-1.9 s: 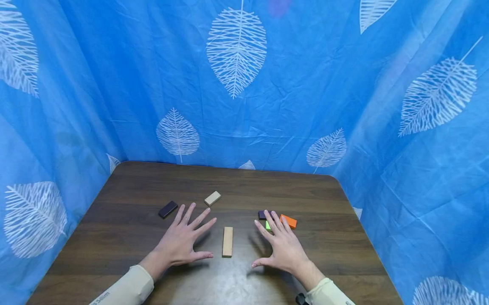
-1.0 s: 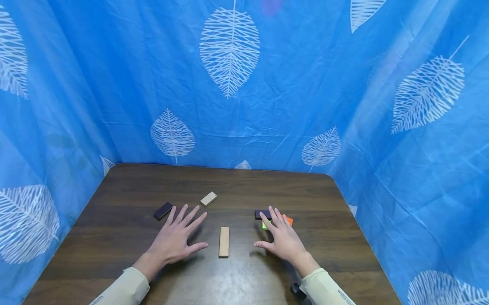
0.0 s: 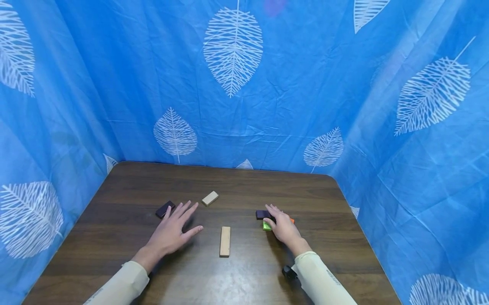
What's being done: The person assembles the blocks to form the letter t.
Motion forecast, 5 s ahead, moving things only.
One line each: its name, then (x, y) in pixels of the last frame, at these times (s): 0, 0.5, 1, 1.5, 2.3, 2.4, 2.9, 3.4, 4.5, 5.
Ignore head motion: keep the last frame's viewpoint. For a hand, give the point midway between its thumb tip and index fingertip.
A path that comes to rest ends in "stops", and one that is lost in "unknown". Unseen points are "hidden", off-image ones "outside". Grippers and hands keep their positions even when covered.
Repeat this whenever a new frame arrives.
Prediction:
dark rectangular block: (165, 209) (165, 209) (165, 209) (165, 209) (164, 209) (164, 208) (165, 208) (166, 208) (195, 213) (213, 217)
left hand: (200, 217) (193, 214) (183, 208) (172, 205) (167, 209) (167, 209) (166, 209) (166, 210) (197, 213) (215, 218)

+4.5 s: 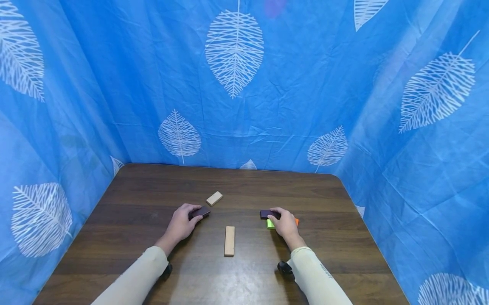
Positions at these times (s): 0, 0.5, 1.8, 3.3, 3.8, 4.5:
dark rectangular block: (199, 213) (217, 217) (223, 221) stops
left hand: (201, 213) (219, 218) (224, 223) (230, 226) stops

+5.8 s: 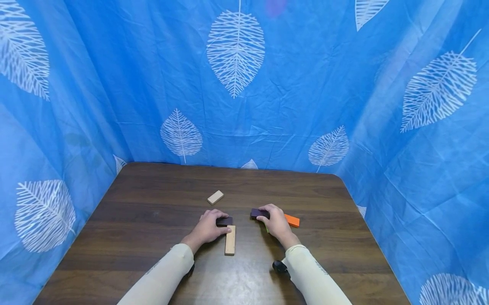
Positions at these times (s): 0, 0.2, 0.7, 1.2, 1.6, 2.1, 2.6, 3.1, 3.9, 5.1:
dark purple rectangular block: (260, 213) (255, 215) (244, 221) stops
left hand: (231, 225) (230, 225) (230, 225) (230, 225) (230, 225) (230, 223) (230, 223) (230, 223) (218, 204) (215, 195)
right hand: (259, 214) (254, 216) (242, 222) (239, 223) (235, 226) stops

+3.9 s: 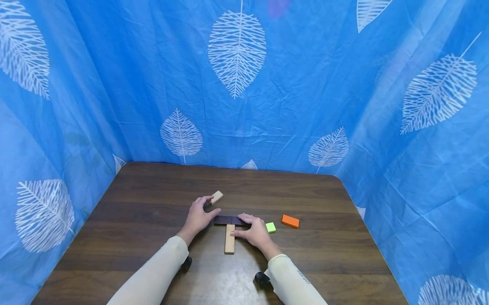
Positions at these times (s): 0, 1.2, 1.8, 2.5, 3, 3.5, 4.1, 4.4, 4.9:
short light wooden block: (215, 197) (215, 197) (216, 197) (217, 198) (218, 199) (218, 200) (227, 205) (231, 206) (231, 207)
left hand: (217, 204) (215, 196) (215, 195) (217, 197) (218, 198) (219, 196) (228, 202) stops

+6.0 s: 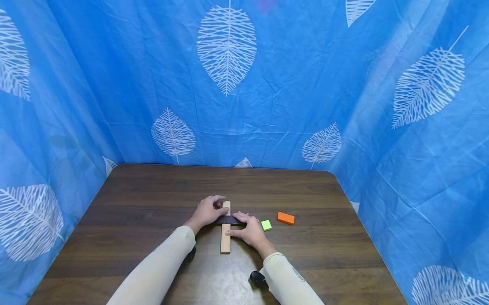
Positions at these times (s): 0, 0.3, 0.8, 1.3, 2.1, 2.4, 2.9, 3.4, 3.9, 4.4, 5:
lime green cube: (266, 225) (266, 225) (266, 225) (266, 225) (266, 225) (266, 225) (266, 225) (266, 224) (263, 226) (252, 237) (235, 257)
left hand: (228, 205) (229, 216) (228, 221) stops
right hand: (230, 224) (230, 224) (230, 224) (231, 220) (256, 217) (262, 221) (265, 226) (265, 227) (262, 229) (252, 240) (234, 260)

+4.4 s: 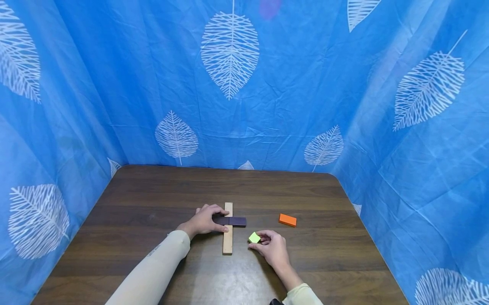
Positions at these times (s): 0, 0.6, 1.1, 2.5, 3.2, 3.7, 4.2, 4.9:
lime green cube: (254, 238) (237, 258) (233, 262) stops
right hand: (254, 242) (237, 261) (231, 266) (250, 241) (285, 215) (289, 218) (286, 220) (285, 223)

